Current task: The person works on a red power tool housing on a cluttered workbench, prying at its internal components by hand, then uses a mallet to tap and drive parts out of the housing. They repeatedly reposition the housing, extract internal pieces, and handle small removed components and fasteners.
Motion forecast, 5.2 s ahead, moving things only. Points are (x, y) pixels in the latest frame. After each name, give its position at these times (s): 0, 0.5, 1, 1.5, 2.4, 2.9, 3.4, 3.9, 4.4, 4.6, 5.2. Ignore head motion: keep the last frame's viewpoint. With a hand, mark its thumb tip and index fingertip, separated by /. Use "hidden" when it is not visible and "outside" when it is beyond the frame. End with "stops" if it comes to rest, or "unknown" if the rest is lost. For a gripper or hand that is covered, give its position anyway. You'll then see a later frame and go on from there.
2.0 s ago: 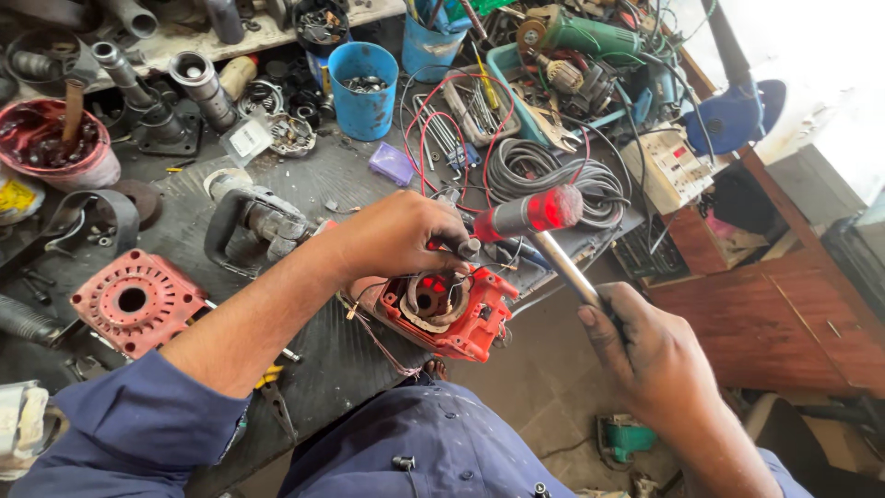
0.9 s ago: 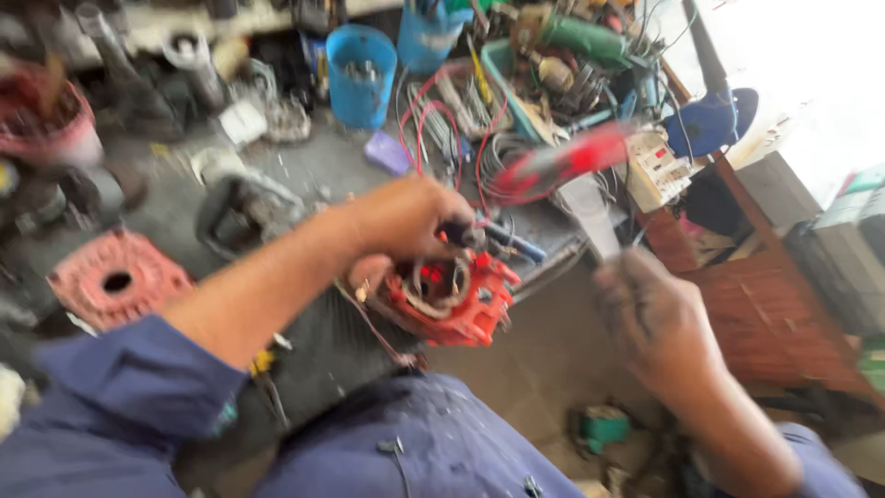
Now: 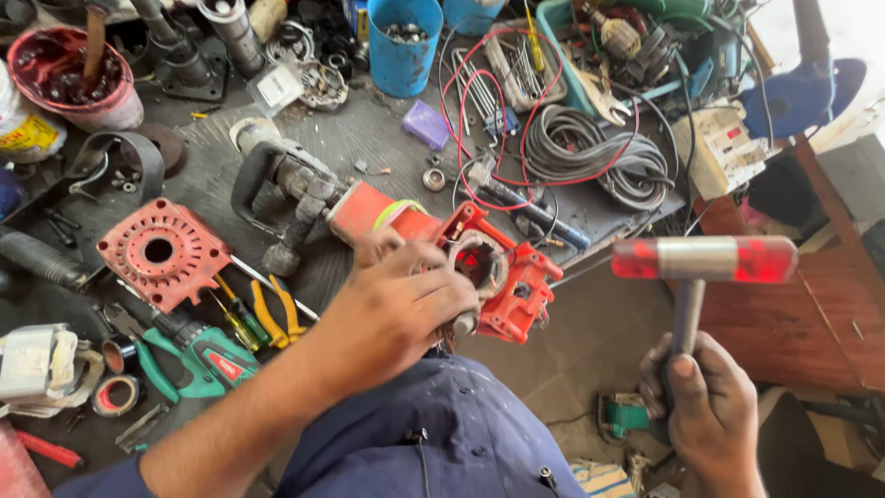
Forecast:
red-tipped mallet: (689, 311) (593, 309) (568, 305) (568, 313) (691, 267) (601, 249) (653, 234) (661, 232) (586, 310) (532, 329) (551, 319)
dark metal punch: (458, 324) (474, 282) (461, 280) (459, 283) (497, 214) (505, 221) (506, 224) (508, 223) (467, 282) (445, 278) (450, 283)
left hand: (452, 325)/(467, 305) (459, 298)/(472, 279) (458, 304)/(472, 279) (460, 308)/(471, 284) (498, 243)/(503, 220) (498, 246)/(519, 221) (502, 246)/(510, 227) (506, 250)/(512, 227) (451, 302)/(471, 281) (445, 294)/(469, 280) (455, 308)/(474, 287)
right hand: (682, 362)/(660, 360) (618, 359)/(625, 346) (613, 362)/(628, 352) (617, 366)/(636, 355) (680, 335)/(668, 344) (621, 311)/(638, 307) (646, 296)/(659, 301) (660, 299)/(663, 304) (604, 362)/(619, 348) (570, 380)/(588, 367) (583, 367)/(613, 373)

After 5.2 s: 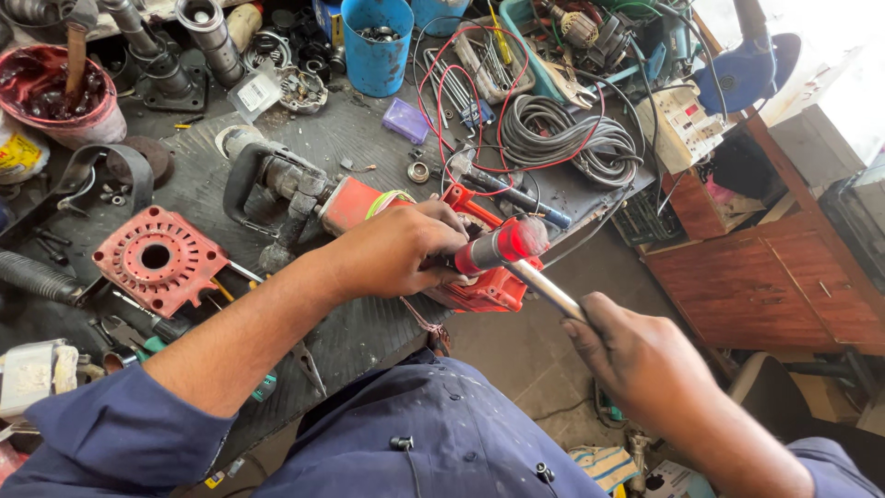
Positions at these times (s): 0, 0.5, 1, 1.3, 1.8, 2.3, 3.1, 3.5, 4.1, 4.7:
red-tipped mallet: (541, 284) (518, 298) (610, 202) (579, 217) (580, 216) (581, 202) (550, 287) (543, 286) (561, 271) (580, 215)
dark metal punch: (442, 260) (440, 264) (493, 194) (489, 198) (488, 197) (493, 200) (449, 259) (444, 259) (453, 263) (489, 201)
left hand: (449, 283)/(466, 261) (441, 286)/(462, 261) (496, 217)/(501, 196) (491, 224)/(498, 199) (492, 224)/(499, 201) (491, 223)/(493, 202) (448, 282)/(460, 258) (454, 287)/(459, 257) (445, 280)/(458, 262) (489, 226)/(495, 203)
right hand: (574, 323)/(602, 326) (558, 334)/(581, 333) (628, 257)/(638, 266) (607, 266)/(630, 271) (610, 259)/(635, 270) (600, 248)/(622, 265) (580, 330)/(601, 329) (591, 330)/(606, 319) (590, 316)/(606, 323) (605, 264)/(626, 269)

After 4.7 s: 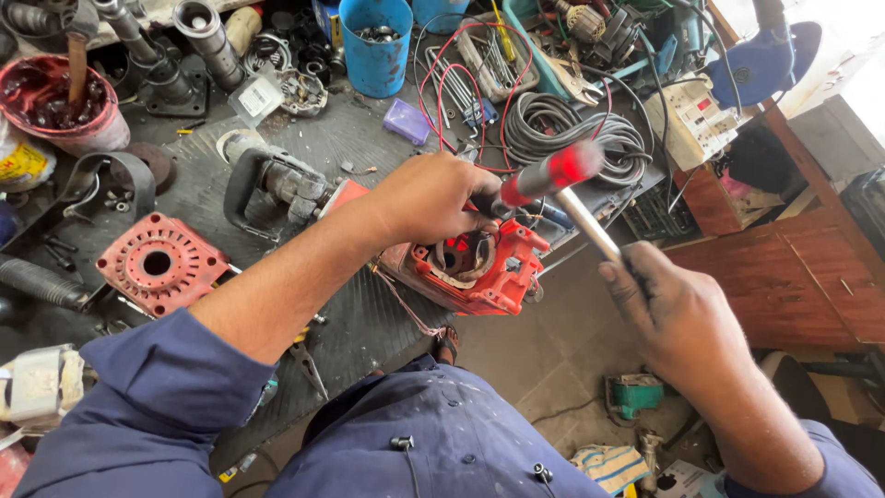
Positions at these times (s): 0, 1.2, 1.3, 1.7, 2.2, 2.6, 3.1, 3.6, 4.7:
red-tipped mallet: (582, 219) (630, 202) (576, 215) (610, 208) (614, 261) (538, 282) (565, 272) (637, 301) (634, 263)
dark metal punch: (488, 205) (491, 205) (485, 205) (492, 206) (465, 252) (445, 258) (455, 266) (456, 258) (486, 195)
left hand: (489, 230)/(495, 206) (482, 228)/(488, 206) (484, 229)/(491, 206) (481, 231)/(488, 208) (465, 280)/(463, 254) (456, 286)/(464, 258) (443, 289)/(452, 268) (457, 280)/(467, 257) (488, 224)/(487, 200)
right hand: (608, 270)/(630, 275) (625, 244)/(645, 266) (603, 256)/(627, 269) (629, 241)/(630, 248) (630, 312)/(634, 311) (577, 332)/(595, 330) (591, 323)/(612, 322) (631, 333)/(627, 334) (626, 305)/(607, 310)

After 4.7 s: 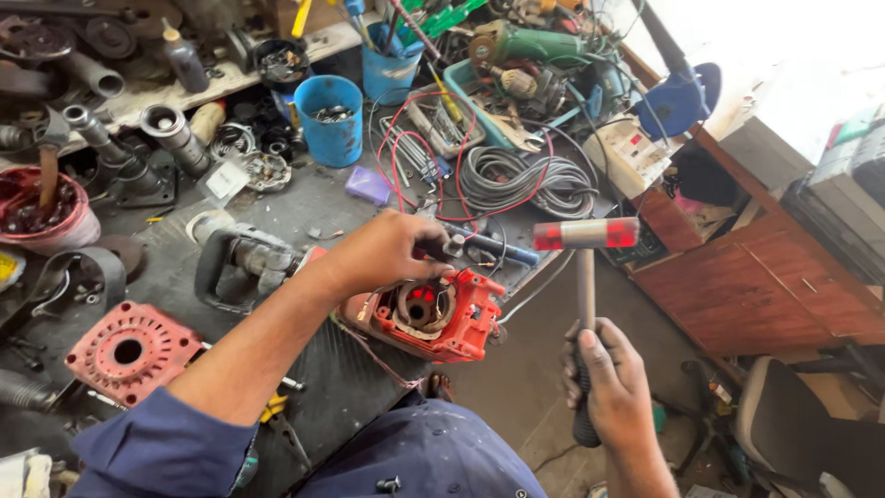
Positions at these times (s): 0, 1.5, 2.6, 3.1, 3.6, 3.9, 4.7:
red-tipped mallet: (586, 293) (545, 246) (519, 244) (440, 250) (442, 255) (442, 257) (447, 234)
dark metal punch: (442, 248) (450, 252) (327, 349) (344, 433) (345, 434) (344, 434) (405, 335)
left hand: (448, 274)/(444, 252) (446, 278)/(449, 259) (339, 348)/(326, 339) (359, 433)/(341, 418) (359, 421)/(343, 420) (363, 426)/(342, 427) (413, 336)/(397, 328)
right hand: (585, 334)/(570, 341) (573, 299)/(584, 305) (515, 281)/(519, 281) (458, 285)/(453, 279) (458, 291)/(453, 283) (458, 287)/(453, 282) (467, 254)/(456, 260)

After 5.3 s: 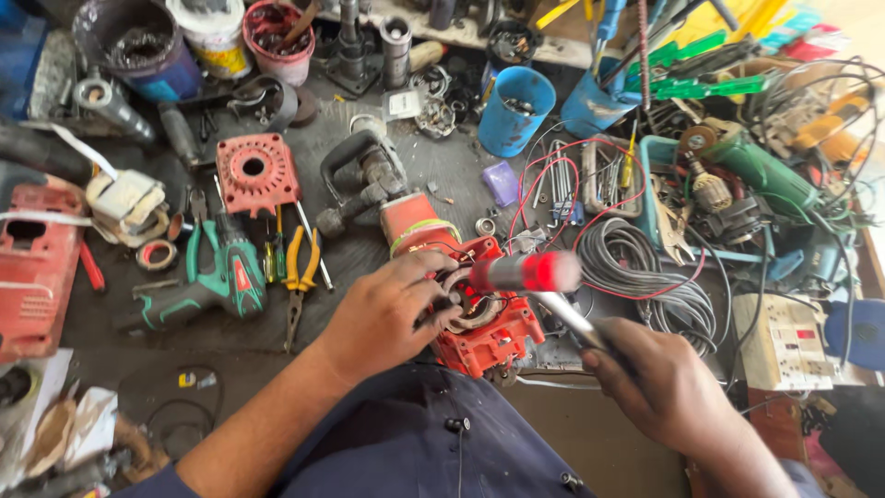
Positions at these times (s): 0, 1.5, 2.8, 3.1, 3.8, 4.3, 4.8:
red-tipped mallet: (564, 313) (556, 330) (597, 296) (600, 298) (602, 295) (662, 300) (669, 289)
dark metal punch: (444, 300) (434, 313) (509, 277) (508, 267) (523, 269) stops
left hand: (454, 315)/(442, 298) (449, 321)/(442, 300) (516, 292)/(496, 278) (515, 294)/(501, 267) (521, 290)/(512, 256) (516, 292)/(521, 247) (511, 293)/(522, 244)
right hand: (593, 360)/(602, 349) (572, 388)/(592, 395) (622, 354)/(632, 345) (630, 359)/(639, 349) (625, 339)/(639, 344) (613, 359)/(634, 367) (633, 331)/(648, 346)

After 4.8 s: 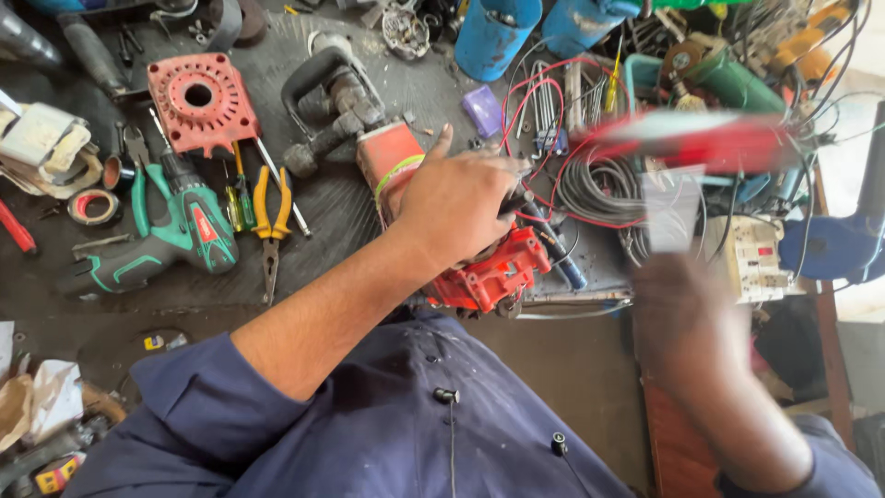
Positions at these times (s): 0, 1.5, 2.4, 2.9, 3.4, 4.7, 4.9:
red-tipped mallet: (673, 212) (614, 171) (567, 227) (594, 239) (524, 269) (602, 256) (539, 224)
dark metal punch: (516, 202) (412, 252) (445, 236) (440, 245) (430, 253) (347, 260) (360, 271)
left hand: (505, 226)/(517, 173) (431, 257)/(415, 242) (455, 248)/(440, 235) (451, 249)/(436, 242) (444, 261)/(437, 241) (363, 265)/(365, 259) (369, 281)/(353, 274)
right hand: (637, 256)/(649, 270) (603, 217)/(584, 211) (597, 276)/(602, 252) (624, 291)/(629, 256) (568, 325)/(577, 298) (574, 289)/(573, 280) (532, 277)/(537, 253)

